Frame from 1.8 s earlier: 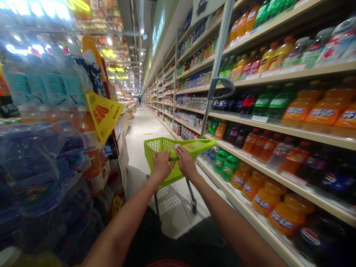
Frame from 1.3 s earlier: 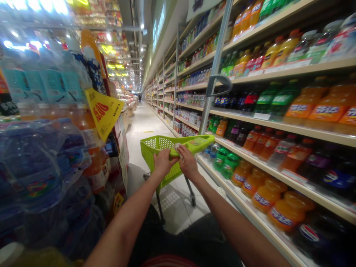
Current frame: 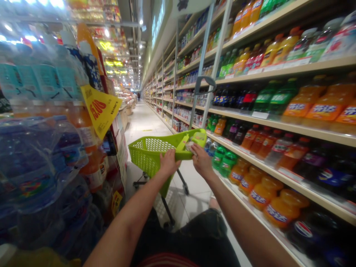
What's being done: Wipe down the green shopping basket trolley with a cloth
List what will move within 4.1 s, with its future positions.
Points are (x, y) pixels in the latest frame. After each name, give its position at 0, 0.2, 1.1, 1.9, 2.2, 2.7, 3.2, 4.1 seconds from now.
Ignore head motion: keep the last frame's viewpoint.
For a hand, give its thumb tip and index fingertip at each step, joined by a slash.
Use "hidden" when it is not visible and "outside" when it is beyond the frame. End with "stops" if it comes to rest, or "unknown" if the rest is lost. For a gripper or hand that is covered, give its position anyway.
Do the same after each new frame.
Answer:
small white cloth: (190, 146) (192, 145) (172, 148) (189, 145) (177, 168) (182, 157) (188, 148) (176, 162)
left hand: (207, 156)/(203, 146) (204, 161)/(201, 147) (197, 163)/(195, 149) (195, 169)/(194, 155) (195, 182)/(196, 167) (199, 181)/(199, 166) (200, 175)/(199, 160) (194, 176)/(195, 162)
right hand: (222, 151)/(218, 142) (221, 150)/(217, 142) (201, 153)/(196, 146) (219, 153)/(212, 145) (208, 176)/(201, 170) (214, 166)/(207, 158) (219, 158)/(212, 150) (208, 169)/(201, 163)

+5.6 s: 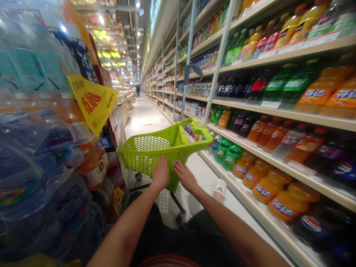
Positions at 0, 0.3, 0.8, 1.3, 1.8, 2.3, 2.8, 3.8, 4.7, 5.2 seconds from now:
green shopping basket trolley: (161, 153) (161, 153) (161, 153) (162, 150) (161, 151) (161, 153) (162, 152) (182, 148) (181, 147) (181, 144)
small white cloth: (176, 164) (179, 148) (178, 162) (181, 153) (184, 146) (178, 143) (184, 137) (209, 136) (184, 144) (175, 143)
left hand: (194, 170)/(195, 155) (193, 168)/(193, 153) (196, 168)/(196, 153) (200, 166)/(201, 151) (198, 165)/(199, 150) (191, 166)/(191, 152) (181, 159)/(178, 146) (186, 154)/(186, 143) (185, 156)/(185, 145) (198, 148)/(199, 138)
right hand: (208, 169)/(201, 163) (212, 156)/(204, 149) (211, 166)/(203, 160) (213, 161)/(206, 154) (215, 153)/(208, 145) (211, 152)/(205, 141) (211, 142)/(206, 134) (232, 137)/(227, 132) (207, 143)/(203, 139) (201, 146)/(198, 137)

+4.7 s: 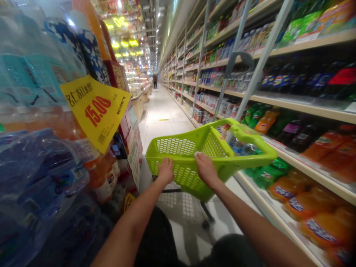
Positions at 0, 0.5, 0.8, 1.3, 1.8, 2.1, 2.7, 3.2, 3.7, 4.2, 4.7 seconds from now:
green shopping basket trolley: (195, 157) (197, 156) (198, 155) (198, 155) (198, 156) (199, 157) (197, 156) (196, 155) (196, 155) (195, 160) (181, 169)
small white cloth: (199, 155) (188, 154) (188, 155) (168, 159) (153, 155) (151, 156) (162, 156) (165, 155) (178, 155) (198, 153) (207, 160)
left hand: (199, 169)/(200, 156) (216, 163)/(218, 151) (219, 158)/(220, 153) (198, 157)/(200, 153) (180, 157)/(183, 152) (177, 158)/(179, 152) (187, 159)/(190, 152) (189, 160)/(193, 152) (203, 160)/(208, 152) (227, 161)/(232, 153) (239, 170)/(242, 158)
right hand: (228, 159)/(223, 151) (220, 161)/(217, 149) (228, 161)/(222, 152) (229, 165)/(222, 156) (232, 166)/(226, 158) (234, 168)/(228, 158) (232, 168)/(228, 158) (238, 168)/(236, 156) (243, 168)/(241, 156) (260, 165)/(259, 152) (239, 168)/(239, 159)

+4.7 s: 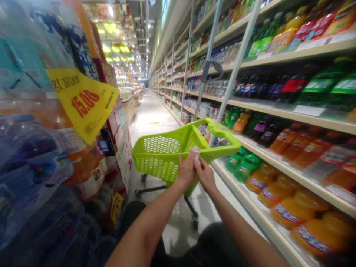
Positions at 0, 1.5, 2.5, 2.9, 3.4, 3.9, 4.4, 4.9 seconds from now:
green shopping basket trolley: (175, 154) (175, 154) (166, 158) (169, 155) (176, 153) (192, 154) (193, 157) (197, 151)
small white cloth: (195, 154) (174, 162) (183, 160) (181, 158) (202, 148) (218, 147) (220, 149) (159, 156)
left hand: (223, 161)/(225, 149) (208, 168)/(207, 166) (196, 179)/(195, 166) (193, 182)/(194, 170) (190, 165)/(189, 150) (200, 164)/(201, 149) (191, 168)/(192, 153) (174, 178)/(172, 164)
right hand: (223, 158)/(223, 152) (210, 167)/(211, 161) (217, 166)/(210, 158) (212, 165)/(206, 156) (230, 151)/(224, 142) (244, 150)/(238, 141) (249, 152)/(244, 142) (188, 158)/(182, 151)

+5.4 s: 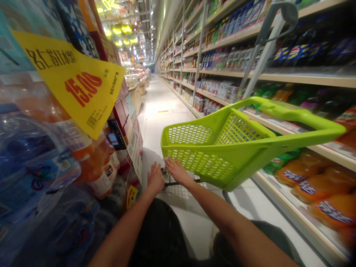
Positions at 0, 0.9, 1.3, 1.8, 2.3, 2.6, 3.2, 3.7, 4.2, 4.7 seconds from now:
green shopping basket trolley: (220, 148) (220, 148) (220, 148) (218, 134) (225, 134) (226, 133) (229, 134) (234, 131) (237, 131) (235, 135)
small white cloth: (168, 162) (180, 143) (182, 154) (181, 155) (191, 145) (194, 155) (199, 150) (208, 143) (222, 136) (229, 146)
left hand: (190, 176)/(188, 160) (198, 169)/(198, 154) (198, 168)/(198, 155) (202, 165)/(202, 152) (210, 161)/(211, 147) (216, 163)/(217, 149) (220, 163)/(223, 148) (231, 160)/(233, 145) (241, 159)/(243, 144) (250, 159)/(252, 143)
right hand: (199, 165)/(193, 160) (214, 148)/(206, 140) (214, 158)/(207, 152) (211, 160)/(205, 155) (223, 152)/(216, 145) (227, 161)/(219, 155) (231, 158)/(225, 151) (243, 151)/(236, 143) (260, 146)/(253, 136) (266, 152)/(257, 143)

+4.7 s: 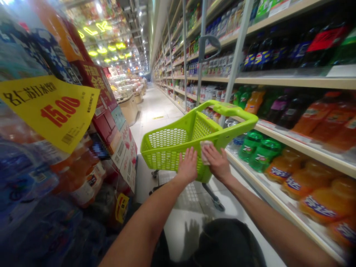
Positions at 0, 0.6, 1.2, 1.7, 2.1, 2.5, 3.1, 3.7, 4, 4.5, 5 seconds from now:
small white cloth: (206, 151) (212, 154) (211, 152) (210, 138) (198, 152) (188, 154) (179, 150) (172, 153) (169, 160) (159, 156) (154, 162)
left hand: (222, 162)/(223, 147) (228, 159)/(229, 145) (234, 159)/(235, 145) (231, 155)/(233, 141) (216, 163)/(218, 150) (207, 162)/(210, 149) (195, 163)/(198, 151) (187, 166)/(189, 153) (184, 167)/(186, 155) (177, 167)/(179, 155) (171, 170)/(173, 159)
right hand: (237, 154)/(229, 147) (243, 156)/(235, 147) (248, 161)/(240, 152) (245, 145)/(238, 134) (232, 157)/(225, 148) (219, 156)/(213, 150) (209, 152)/(202, 145) (201, 156)/(194, 150) (196, 161)/(190, 156) (186, 156)/(180, 151) (181, 161)/(175, 157)

